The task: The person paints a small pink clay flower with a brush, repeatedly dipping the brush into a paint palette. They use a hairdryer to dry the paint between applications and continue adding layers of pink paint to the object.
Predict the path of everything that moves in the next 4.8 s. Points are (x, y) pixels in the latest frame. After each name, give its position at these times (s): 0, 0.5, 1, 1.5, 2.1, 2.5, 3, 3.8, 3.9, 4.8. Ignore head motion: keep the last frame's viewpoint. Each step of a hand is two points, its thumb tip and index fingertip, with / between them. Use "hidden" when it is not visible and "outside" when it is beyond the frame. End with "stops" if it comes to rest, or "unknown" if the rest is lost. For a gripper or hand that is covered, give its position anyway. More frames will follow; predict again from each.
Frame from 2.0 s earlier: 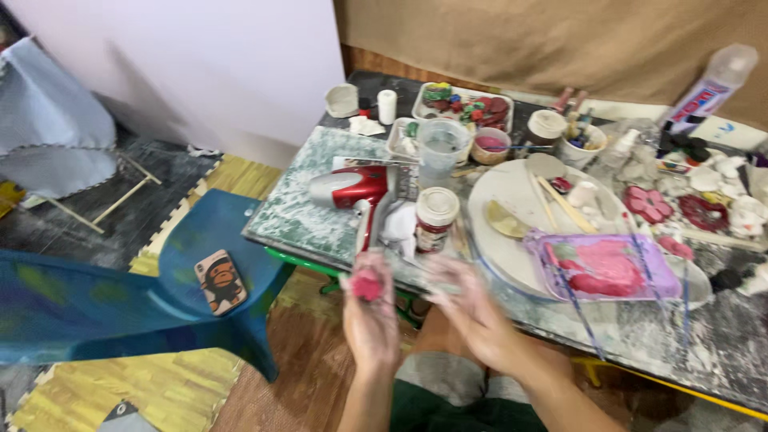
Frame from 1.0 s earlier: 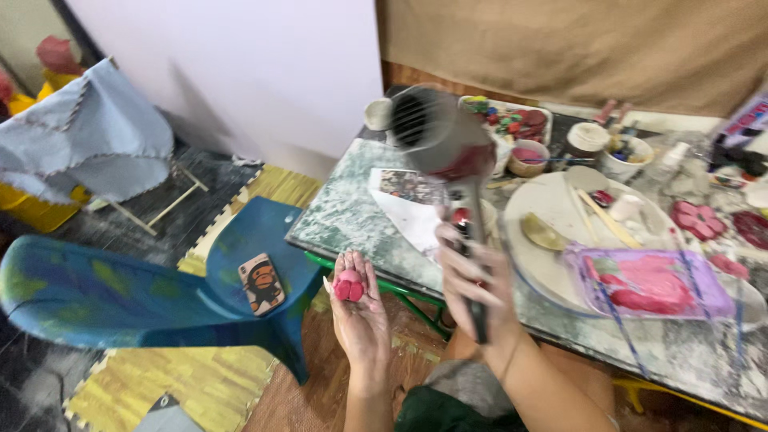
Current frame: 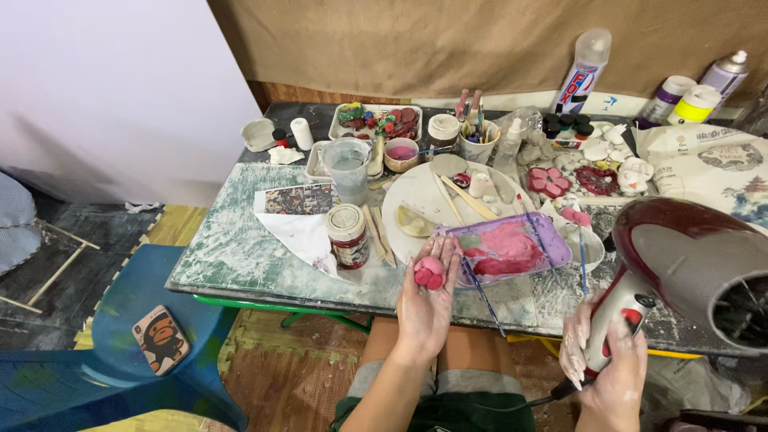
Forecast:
red and silver hairdryer: (672, 264) (568, 276) (524, 274) (517, 276) (511, 279) (511, 283) (507, 289) (503, 294) (505, 295) (644, 271)
left hand: (409, 259)/(434, 236) (417, 270)/(434, 248) (415, 269)/(427, 254) stops
right hand: (619, 321)/(595, 302) (549, 324)/(582, 304) (540, 318)/(580, 311) (539, 319)/(585, 298) (535, 315)/(571, 293) (536, 318)/(571, 298) (535, 321)/(567, 297) (537, 326)/(569, 302) (534, 322)/(568, 300) (596, 322)/(621, 305)

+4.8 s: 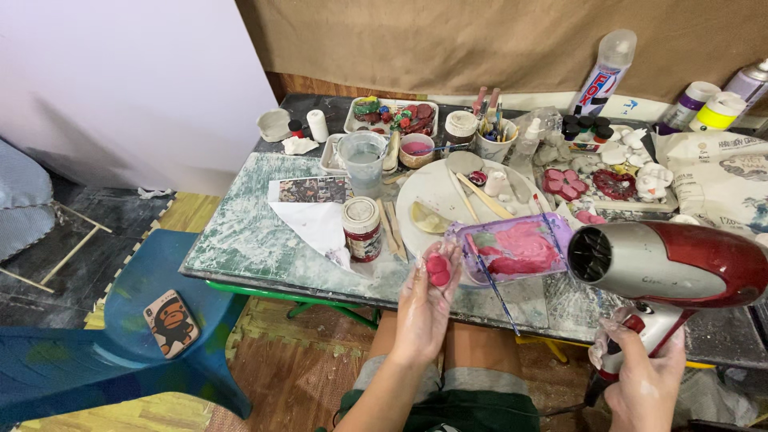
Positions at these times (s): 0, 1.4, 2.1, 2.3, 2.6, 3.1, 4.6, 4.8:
red and silver hairdryer: (666, 276) (540, 267) (500, 265) (501, 264) (516, 248) (603, 215) (511, 252) (503, 254)
small pink clay flower: (437, 270) (419, 251) (417, 253) (416, 254) (415, 255) (411, 259) (415, 255) (418, 257)
left hand: (420, 264)/(439, 245) (404, 251)/(424, 232) (399, 254)/(419, 231) (400, 253)/(420, 232) (401, 255)/(420, 235) (391, 257)/(417, 234) (402, 260)/(422, 237) (403, 259)/(425, 238)
right hand: (612, 326)/(639, 310) (553, 310)/(583, 307) (538, 303)/(573, 270) (536, 298)/(575, 265) (536, 289)/(575, 276) (566, 279)/(576, 273) (537, 297)/(573, 276) (533, 300)/(574, 272)

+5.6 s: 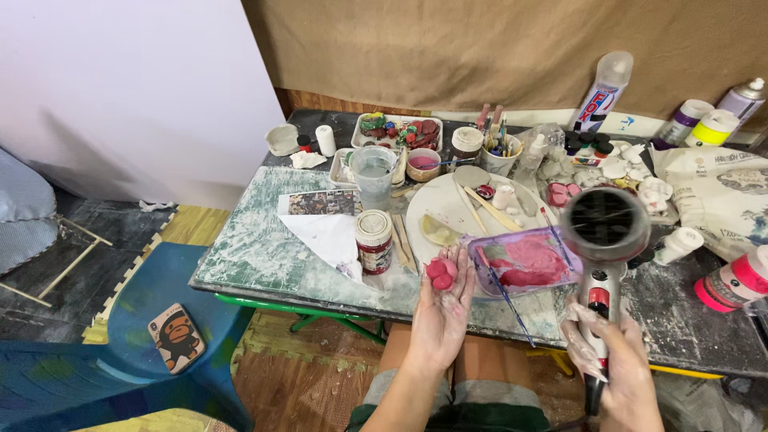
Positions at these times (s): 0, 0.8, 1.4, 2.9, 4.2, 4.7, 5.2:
red and silver hairdryer: (604, 246) (542, 273) (534, 269) (530, 243) (301, 223) stops
small pink clay flower: (442, 274) (441, 277) (440, 275) (383, 284) (360, 227) (458, 209) (457, 212)
left hand: (424, 270)/(446, 247) (431, 276)/(444, 256) (429, 274)/(442, 255) (359, 278)/(381, 258) (356, 221)/(359, 201) (468, 217)/(465, 191) (462, 221)/(460, 190)
right hand: (583, 316)/(574, 305) (562, 323)/(599, 307) (556, 324)/(601, 300) (525, 324)/(519, 311) (361, 326)/(355, 294) (482, 356)/(468, 356) (505, 301)/(489, 293)

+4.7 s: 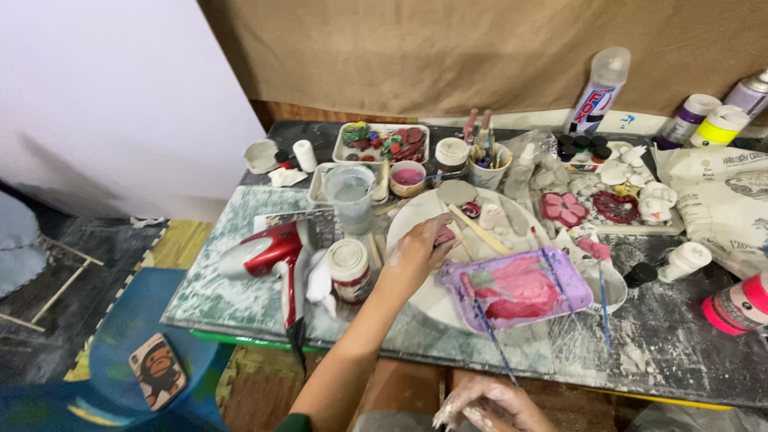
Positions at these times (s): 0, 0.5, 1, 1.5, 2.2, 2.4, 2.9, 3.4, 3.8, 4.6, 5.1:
blue paintbrush with pink tip: (491, 332) (491, 332) (491, 332) (491, 332) (491, 332) (491, 332) (491, 332) (516, 332) (622, 305) (575, 302) (539, 241)
left hand: (454, 245)/(449, 216) (449, 244)/(446, 210) (451, 254)/(447, 205) (447, 254)/(447, 211) (439, 216)/(442, 215) (436, 217)/(439, 214) (437, 213)/(440, 211) (436, 212)/(440, 209) stops
right hand: (471, 408)/(456, 409) (495, 346)/(478, 335) (461, 241)/(459, 225) (454, 251)/(461, 231) (477, 224)/(474, 207) (543, 292)/(528, 265) (504, 370)/(494, 344) (508, 344)/(515, 328) (631, 310)/(636, 319) (566, 301)/(569, 296) (543, 253)/(546, 240)

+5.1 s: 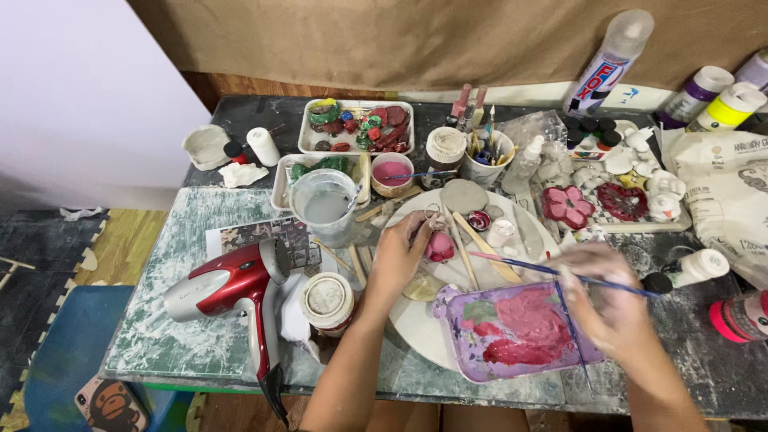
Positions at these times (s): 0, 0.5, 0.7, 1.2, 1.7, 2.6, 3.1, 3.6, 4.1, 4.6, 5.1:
blue paintbrush with pink tip: (564, 274) (495, 256) (496, 258) (480, 265) (468, 267) (492, 251) (490, 250) (487, 259) (506, 250) (517, 239) (512, 241)
right hand: (566, 285)/(572, 271) (501, 271)/(501, 254) (502, 273)/(501, 256) (483, 276)/(478, 257) (473, 280)/(469, 261) (497, 262)/(495, 254) (490, 262)/(489, 251) (484, 268)/(486, 254) (510, 259)/(510, 245) (521, 249)/(519, 235) (517, 252)/(519, 237)

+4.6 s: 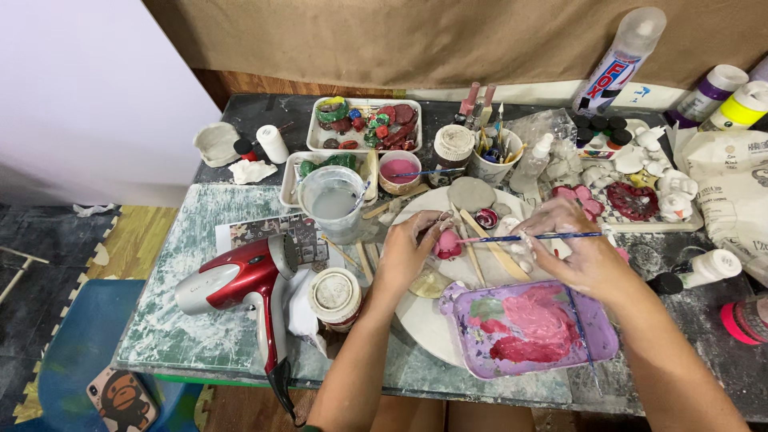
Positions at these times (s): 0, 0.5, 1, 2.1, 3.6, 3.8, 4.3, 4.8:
blue paintbrush with pink tip: (528, 236) (523, 239) (528, 230) (534, 226) (524, 245) (526, 240) (527, 241) (514, 266)
right hand: (531, 247)/(529, 234) (528, 251)/(529, 235) (533, 238)/(537, 228) (554, 230)/(558, 224) (536, 247)/(540, 249) (549, 239)/(556, 244) (532, 246)/(536, 247) (528, 275)/(530, 267)

